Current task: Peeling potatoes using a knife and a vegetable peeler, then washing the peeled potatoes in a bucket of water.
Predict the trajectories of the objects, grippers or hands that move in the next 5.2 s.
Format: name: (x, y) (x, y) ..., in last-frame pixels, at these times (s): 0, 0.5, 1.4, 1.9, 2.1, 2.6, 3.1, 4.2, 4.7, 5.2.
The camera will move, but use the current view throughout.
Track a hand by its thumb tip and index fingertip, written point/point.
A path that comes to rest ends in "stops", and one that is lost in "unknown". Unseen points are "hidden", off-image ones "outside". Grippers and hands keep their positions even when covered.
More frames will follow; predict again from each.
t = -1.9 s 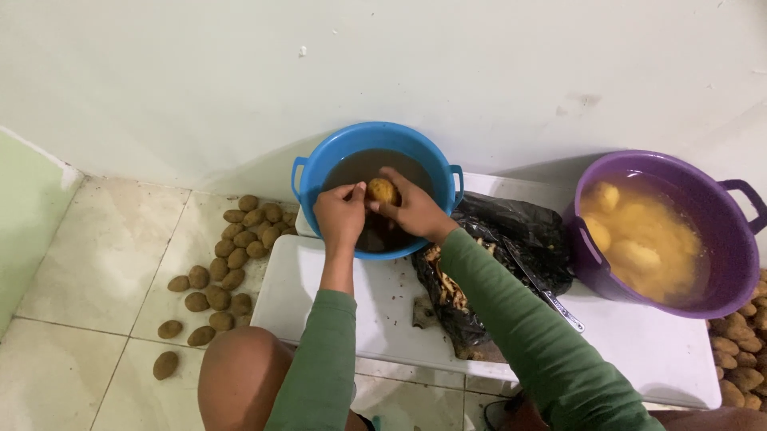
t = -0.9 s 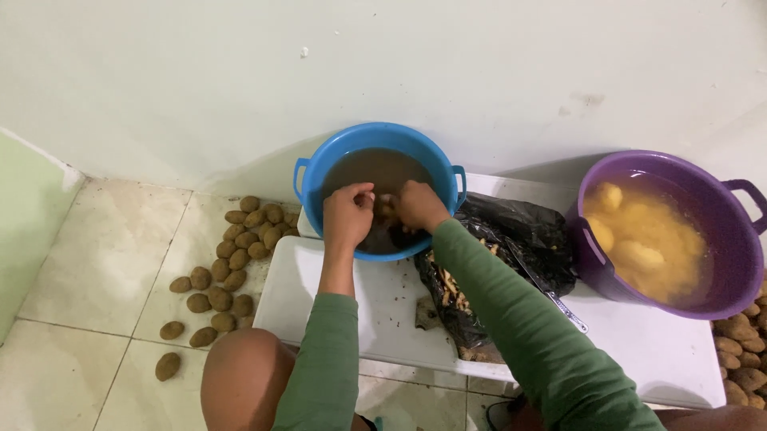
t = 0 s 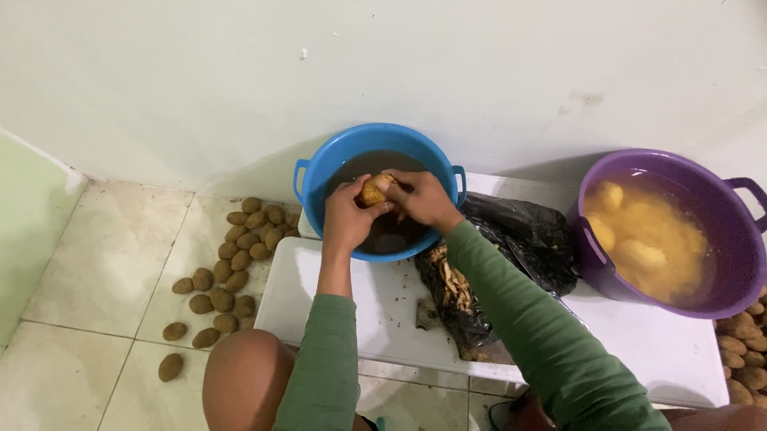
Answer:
yellow-brown potato: (375, 190) (386, 195) (379, 180) (370, 179) (371, 176) (364, 200) (371, 190) (394, 213) (358, 193) (388, 204)
pink vegetable peeler: hidden hidden hidden hidden (520, 326) (520, 326) (520, 326) (523, 320) (536, 307) (485, 295)
left hand: (392, 206)/(370, 178) (396, 210)/(377, 180) (383, 197)/(369, 166) (389, 198)/(362, 154) (393, 195)/(365, 149) (393, 215)/(362, 175) (378, 206)/(376, 167) (415, 229)/(395, 185) (372, 205)/(362, 167) (412, 221)/(391, 181)
right hand: (380, 186)/(376, 178) (399, 175)/(403, 193) (391, 164)/(388, 166) (411, 171)/(407, 173) (443, 117)/(436, 132) (464, 113)/(443, 111) (538, 292)/(531, 284) (554, 324)/(557, 316) (550, 323)/(555, 314) (490, 313)/(498, 306)

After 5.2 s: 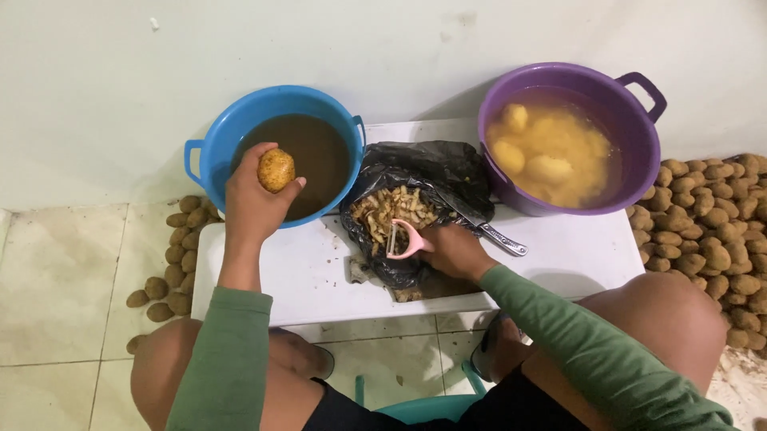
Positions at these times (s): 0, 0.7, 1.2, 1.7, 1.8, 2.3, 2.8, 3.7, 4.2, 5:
yellow-brown potato: (276, 169) (280, 170) (286, 172) (288, 172) (291, 173) (302, 179) (304, 180) (305, 184) (313, 187) (343, 192)
pink vegetable peeler: (413, 241) (450, 181) (437, 198) (452, 197) (474, 177) (443, 226) (471, 190) (462, 194) (434, 183) (462, 221)
left hand: (305, 181)/(274, 145) (311, 181)/(276, 143) (317, 183)/(284, 143) (317, 185)/(287, 145) (320, 185)/(289, 146) (331, 193)/(302, 150) (332, 194)/(303, 154) (332, 197)/(305, 156) (336, 201)/(312, 160) (367, 207)/(345, 167)
right hand: (416, 256)/(426, 247) (436, 196)/(431, 180) (441, 215)/(443, 212) (438, 222)/(446, 223) (465, 195)/(469, 198) (446, 246)/(454, 237) (470, 206)/(469, 196) (450, 213)/(453, 215) (432, 200)/(440, 200) (464, 240)/(463, 236)

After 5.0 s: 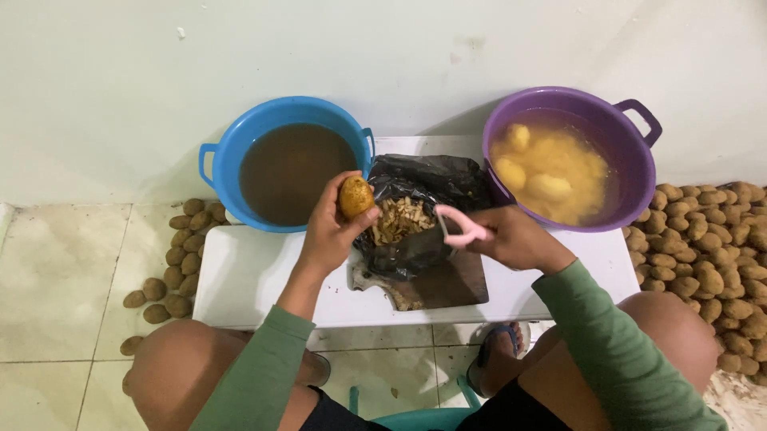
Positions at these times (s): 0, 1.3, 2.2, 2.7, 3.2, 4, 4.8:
yellow-brown potato: (355, 198) (402, 212) (394, 210) (401, 205) (395, 205) stops
pink vegetable peeler: (467, 231) (424, 203) (410, 218) stops
black plastic bag of peels: (416, 213) (431, 216) stops
left hand: (377, 212)/(358, 174) (382, 195)/(406, 189) (367, 197)/(393, 202) (381, 184)/(421, 189) (376, 190)/(409, 196) (354, 203)/(376, 201) (366, 194)/(399, 189)
right hand: (469, 249)/(468, 246) (431, 228)/(428, 195) (417, 251)/(413, 215) (418, 253)/(410, 213) (419, 253)/(408, 214) (416, 255)/(404, 215) (414, 257)/(400, 218)

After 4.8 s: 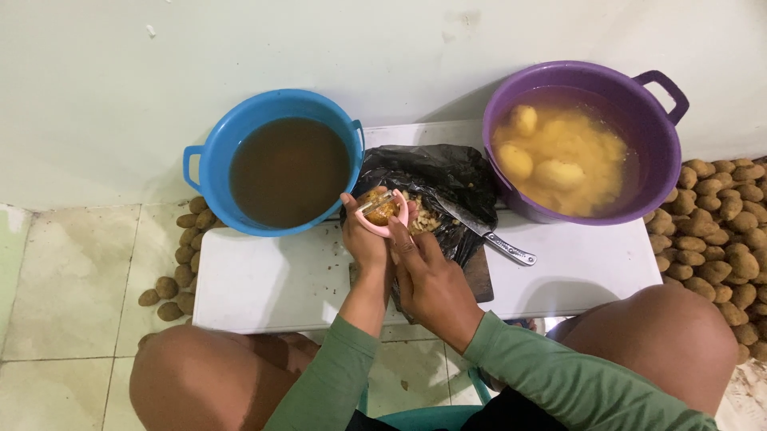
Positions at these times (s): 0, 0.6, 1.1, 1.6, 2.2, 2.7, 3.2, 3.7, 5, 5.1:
pink vegetable peeler: (391, 221) (389, 224) (387, 225) (387, 226) (394, 222) (390, 229) (387, 231) (387, 231) (438, 207) (439, 208)
left hand: (351, 195)/(387, 187) (348, 196)/(383, 191) (340, 195)/(373, 191) (336, 196)/(370, 191) (334, 190)/(375, 181) (347, 188)/(373, 189) (347, 188)/(366, 187) (345, 185)/(373, 185) (353, 178)/(378, 179) (371, 177)/(383, 179)
right hand: (404, 261)/(385, 221) (404, 263)/(387, 222) (404, 266)/(386, 225) (403, 267)/(385, 227) (409, 260)/(394, 221) (407, 266)/(391, 226) (407, 270)/(390, 231) (406, 271)/(389, 231) (459, 223)/(447, 202) (457, 225)/(446, 200)

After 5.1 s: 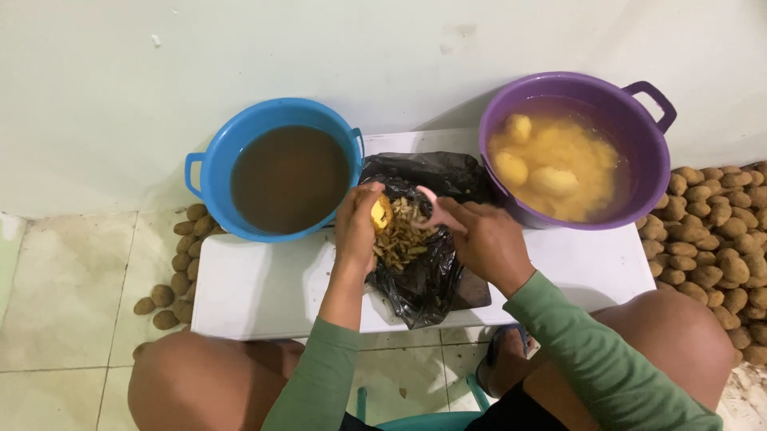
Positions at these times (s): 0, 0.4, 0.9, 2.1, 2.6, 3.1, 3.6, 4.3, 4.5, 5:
pink vegetable peeler: (437, 213) (414, 218) (410, 215) (403, 213) (400, 216) (399, 217) (398, 219) stops
left hand: (372, 183)/(382, 185) (356, 187)/(385, 188) (352, 183)/(387, 186) (362, 185)/(393, 184) (352, 188)/(386, 188) (346, 191)/(382, 189) (352, 193)/(383, 194) (349, 199)/(378, 199) (349, 199)/(372, 198) (346, 196)/(357, 194)
right hand: (455, 230)/(445, 205) (430, 240)/(421, 212) (427, 237)/(416, 203) (413, 243)/(410, 203) (411, 248)/(406, 205) (411, 250)/(405, 210) (411, 251)/(404, 210) (408, 255)/(402, 214) stops

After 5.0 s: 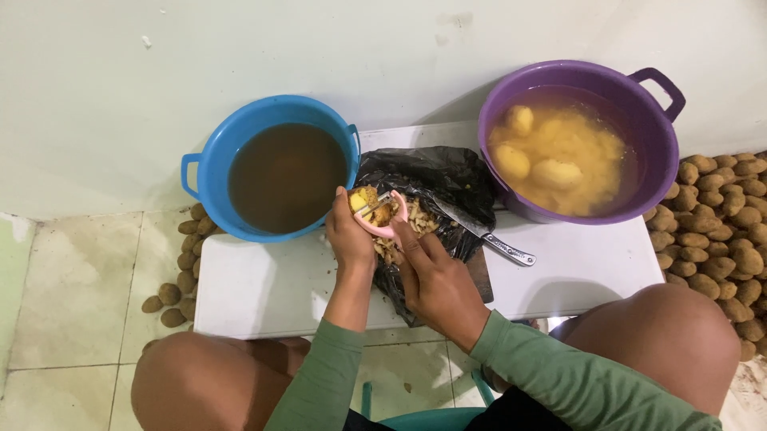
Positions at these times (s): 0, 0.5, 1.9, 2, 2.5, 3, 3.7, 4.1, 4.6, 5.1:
pink vegetable peeler: (389, 223) (389, 224) (387, 229) (388, 229) (393, 223) (388, 231) (423, 205) (432, 193) (408, 208) (406, 213)
left hand: (342, 195)/(353, 192) (340, 191)/(361, 194) (329, 193)/(346, 191) (328, 193)/(341, 190) (332, 180)/(374, 186) (331, 189)/(360, 189) (322, 175)/(361, 177) (340, 187)/(370, 174) (350, 185)/(387, 183) (355, 186)/(390, 185)
right hand: (404, 258)/(394, 218) (403, 258)/(394, 218) (402, 265)/(392, 224) (401, 264)/(391, 224) (409, 263)/(399, 221) (405, 267)/(392, 228) (453, 224)/(434, 205) (441, 219)/(442, 189) (421, 235)/(413, 193) (422, 244)/(417, 197)

